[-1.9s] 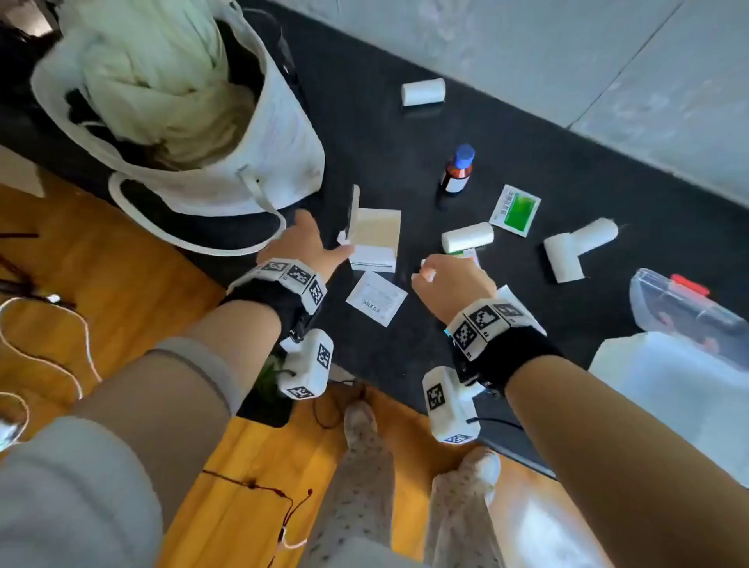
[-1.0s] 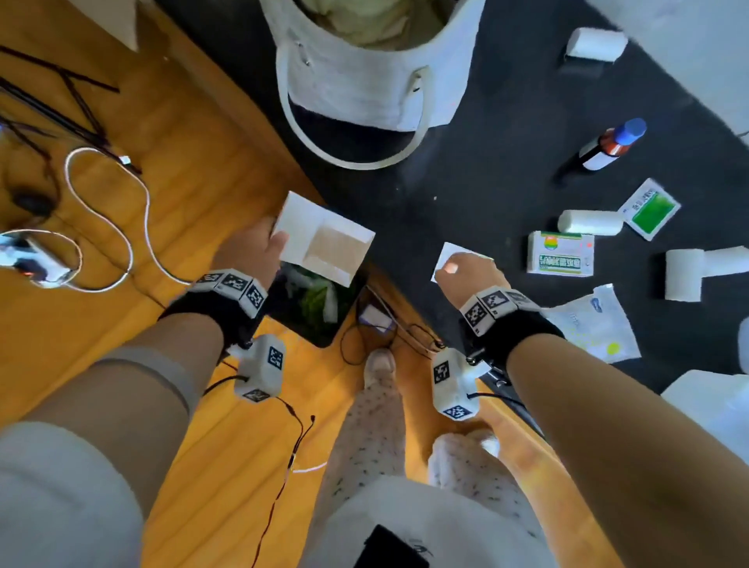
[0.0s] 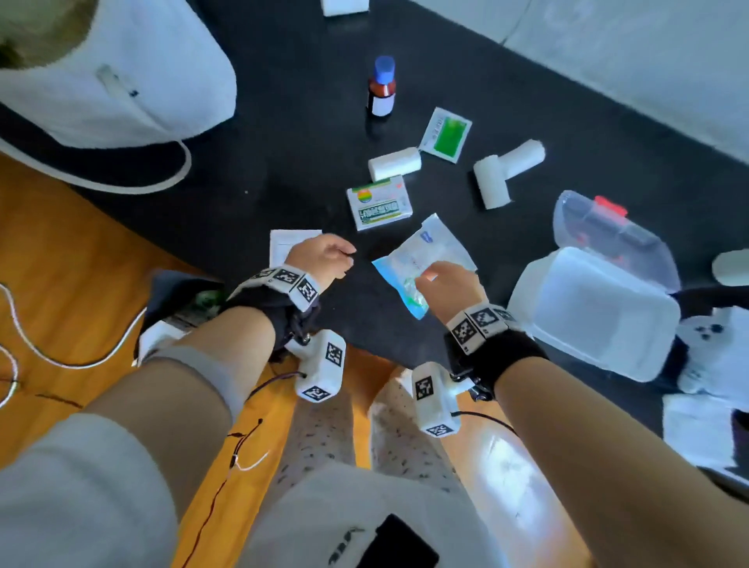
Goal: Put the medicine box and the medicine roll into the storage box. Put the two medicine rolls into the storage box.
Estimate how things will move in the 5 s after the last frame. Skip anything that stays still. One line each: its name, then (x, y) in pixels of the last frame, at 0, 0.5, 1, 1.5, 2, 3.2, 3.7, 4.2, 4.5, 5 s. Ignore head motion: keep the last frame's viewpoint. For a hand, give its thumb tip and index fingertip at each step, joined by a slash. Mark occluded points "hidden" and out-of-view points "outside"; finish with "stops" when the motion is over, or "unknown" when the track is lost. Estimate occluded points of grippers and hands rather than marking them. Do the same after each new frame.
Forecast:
green and white medicine box: (379, 203) (379, 203) (385, 203) (417, 200) (556, 241) (537, 269) (641, 268) (612, 299) (603, 300) (614, 293)
white gauze roll: (491, 182) (491, 182) (489, 172) (483, 195) (616, 270) (591, 286) stops
left hand: (350, 260)/(355, 252) (386, 242)/(389, 233) (376, 229)/(363, 190) (412, 224)/(402, 190) (560, 256)/(564, 262) (549, 290)/(521, 270) (621, 303)/(608, 238) (554, 278)/(558, 273) (556, 277)/(547, 268) (555, 263)/(551, 264)
right hand: (424, 280)/(419, 282) (463, 276)/(455, 275) (480, 187)/(505, 158) (469, 198)/(490, 194) (601, 281)/(628, 277) (545, 306)/(575, 297) (640, 281)/(653, 273) (634, 326)/(623, 307) (633, 317)/(617, 297) (630, 304)/(628, 288)

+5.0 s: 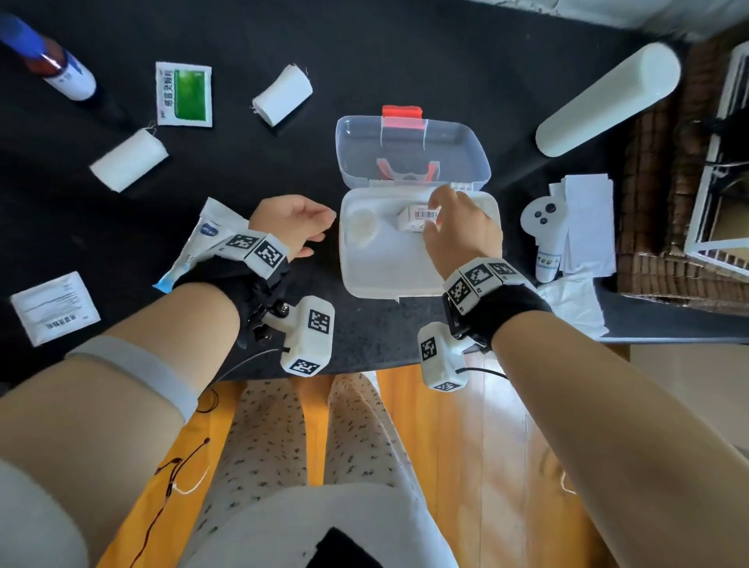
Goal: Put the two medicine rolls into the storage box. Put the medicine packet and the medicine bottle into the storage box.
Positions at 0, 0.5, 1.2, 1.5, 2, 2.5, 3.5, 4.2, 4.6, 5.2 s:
green and white medicine box: (421, 217) hidden hidden hidden hidden hidden (444, 215) stops
white gauze roll: (129, 160) (129, 160) (146, 165) (190, 116) (354, 223) (363, 246) (366, 247) (333, 252) hidden hidden
white gauze roll: (282, 95) (282, 95) (263, 129) (278, 92) (432, 196) (414, 226) (394, 216) hidden hidden hidden
green and white medicine packet: (55, 308) (55, 308) (55, 308) (55, 308) (55, 308) (55, 308) (55, 308) (55, 308) (66, 272) (57, 174)
left hand: (333, 211)/(334, 213) (58, 173)/(65, 177) (153, 152)/(132, 142) (183, 101)/(169, 78) (357, 213)/(346, 181) (372, 261)/(364, 218) (363, 262)/(360, 228) (82, 310)/(38, 268) (77, 288)/(44, 267) (61, 197)/(65, 176)
right hand: (438, 222)/(432, 206) (246, 147)/(243, 129) (250, 112)/(248, 102) (266, 89)/(303, 38) (426, 201)/(455, 159) (393, 237)/(409, 209) (391, 225)/(401, 197) (138, 232)/(137, 208) (128, 172)/(139, 151) (162, 112)/(203, 101)

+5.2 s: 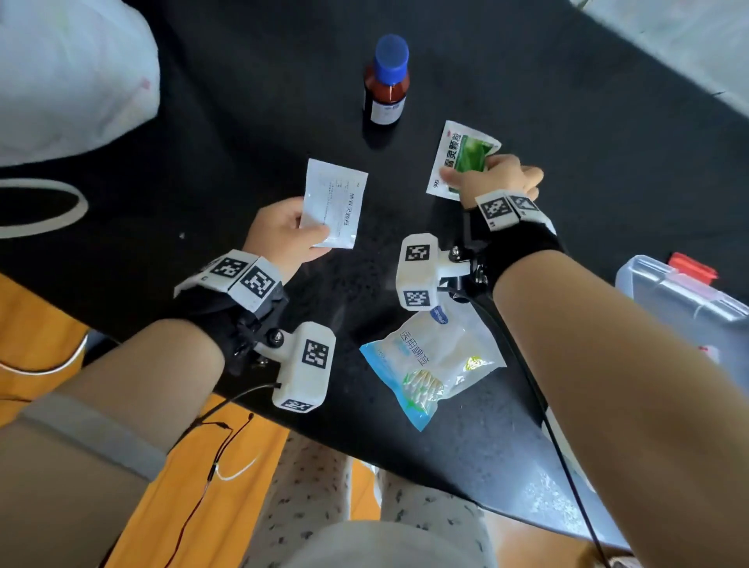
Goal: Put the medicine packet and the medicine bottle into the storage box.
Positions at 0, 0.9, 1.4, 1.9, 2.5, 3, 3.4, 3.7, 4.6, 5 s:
green and white medicine packet: (334, 204) (303, 176) (236, 194) (333, 219) (713, 431) (688, 468) (670, 459) (675, 455) outside outside
green and white medicine packet: (463, 160) (353, 190) (283, 213) (374, 256) (739, 465) (712, 492) (696, 487) (702, 485) outside outside
brown medicine bottle with blue cap: (386, 83) (386, 83) (380, 80) (465, 210) outside (685, 473) (677, 463) (685, 470) outside outside
left hand: (325, 228)/(337, 205) (322, 189)/(318, 174) (263, 208)/(247, 188) (353, 247)/(344, 224) (692, 436)/(716, 432) (687, 470)/(693, 455) (663, 463)/(676, 451) (662, 459)/(677, 451) outside outside
right hand: (447, 165)/(485, 164) (334, 206)/(337, 194) (363, 87)/(376, 48) (461, 199)/(486, 189) outside (664, 467)/(683, 452) (655, 452)/(670, 433) (652, 454)/(671, 429) outside outside

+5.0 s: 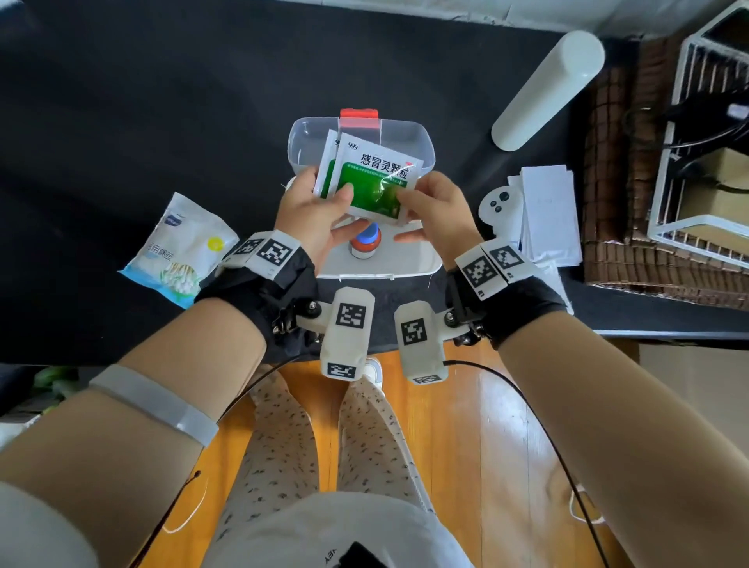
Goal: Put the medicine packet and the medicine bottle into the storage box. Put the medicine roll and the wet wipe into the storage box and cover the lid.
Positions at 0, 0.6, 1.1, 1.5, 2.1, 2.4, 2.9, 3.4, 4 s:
white gauze roll: outside outside outside outside outside outside outside (58, 95) (158, 160)
green and white medicine packet: (331, 167) (388, 236) (383, 265) stops
green and white medicine packet: (374, 179) (393, 238) (384, 267) stops
left hand: (350, 192)/(352, 169) (318, 191)/(319, 179) (288, 239)/(285, 200) (282, 222)/(270, 194) outside outside (33, 155)/outside (30, 158)/outside (176, 232)/(147, 217)
right hand: (395, 194)/(408, 195) (405, 230)/(402, 214) (410, 254)/(386, 254) (405, 230)/(382, 228) (96, 131)/(82, 139) outside outside (80, 108)/(70, 85) (161, 182)/(182, 160)

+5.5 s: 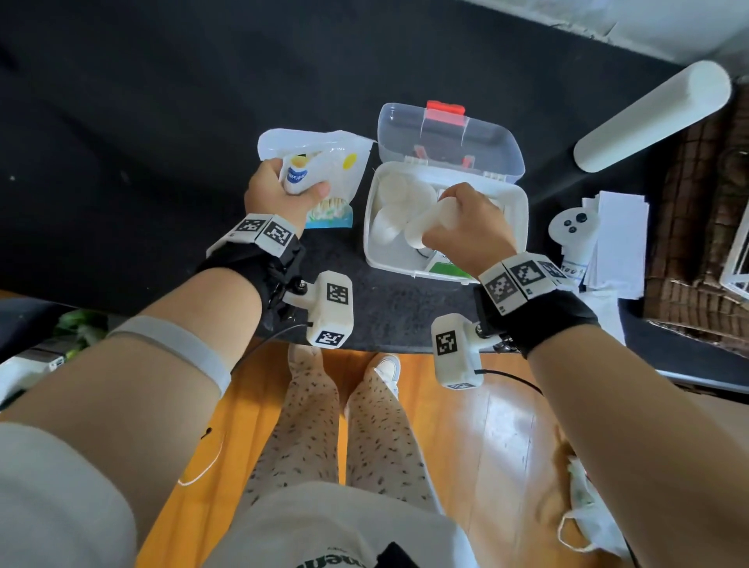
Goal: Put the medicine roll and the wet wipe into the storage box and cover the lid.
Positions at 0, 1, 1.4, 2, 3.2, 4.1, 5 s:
white and blue wet wipe pouch: (318, 173) (318, 176) (420, 148) (443, 234) (422, 250) (439, 243) (439, 243)
left hand: (325, 180)/(296, 167) (325, 183)/(299, 165) (406, 164)/(399, 126) (421, 241)/(427, 221) (408, 232)/(406, 222) (397, 102)/(397, 127) (366, 78)/(400, 103)
right hand: (429, 232)/(438, 201) (416, 235)/(439, 198) (487, 253)/(483, 232) (483, 258)/(477, 243) (438, 256)/(441, 240) (520, 152)/(510, 176) (626, 151)/(571, 148)

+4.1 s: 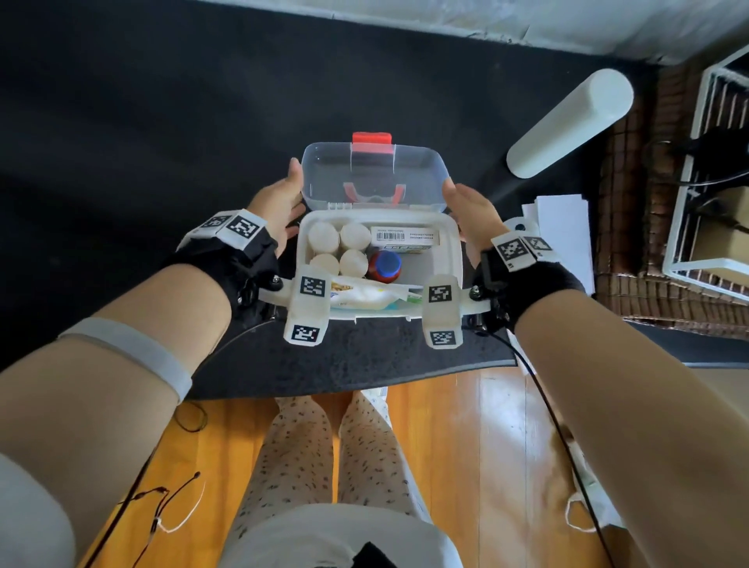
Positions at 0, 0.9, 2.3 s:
white storage box with clear lid and red latch: (377, 244) (383, 242) (381, 258)
left hand: (303, 160)/(315, 176) (251, 157)/(302, 165) (319, 287)/(306, 239)
right hand: (440, 183)/(434, 208) (529, 182)/(484, 177) (383, 313)/(463, 247)

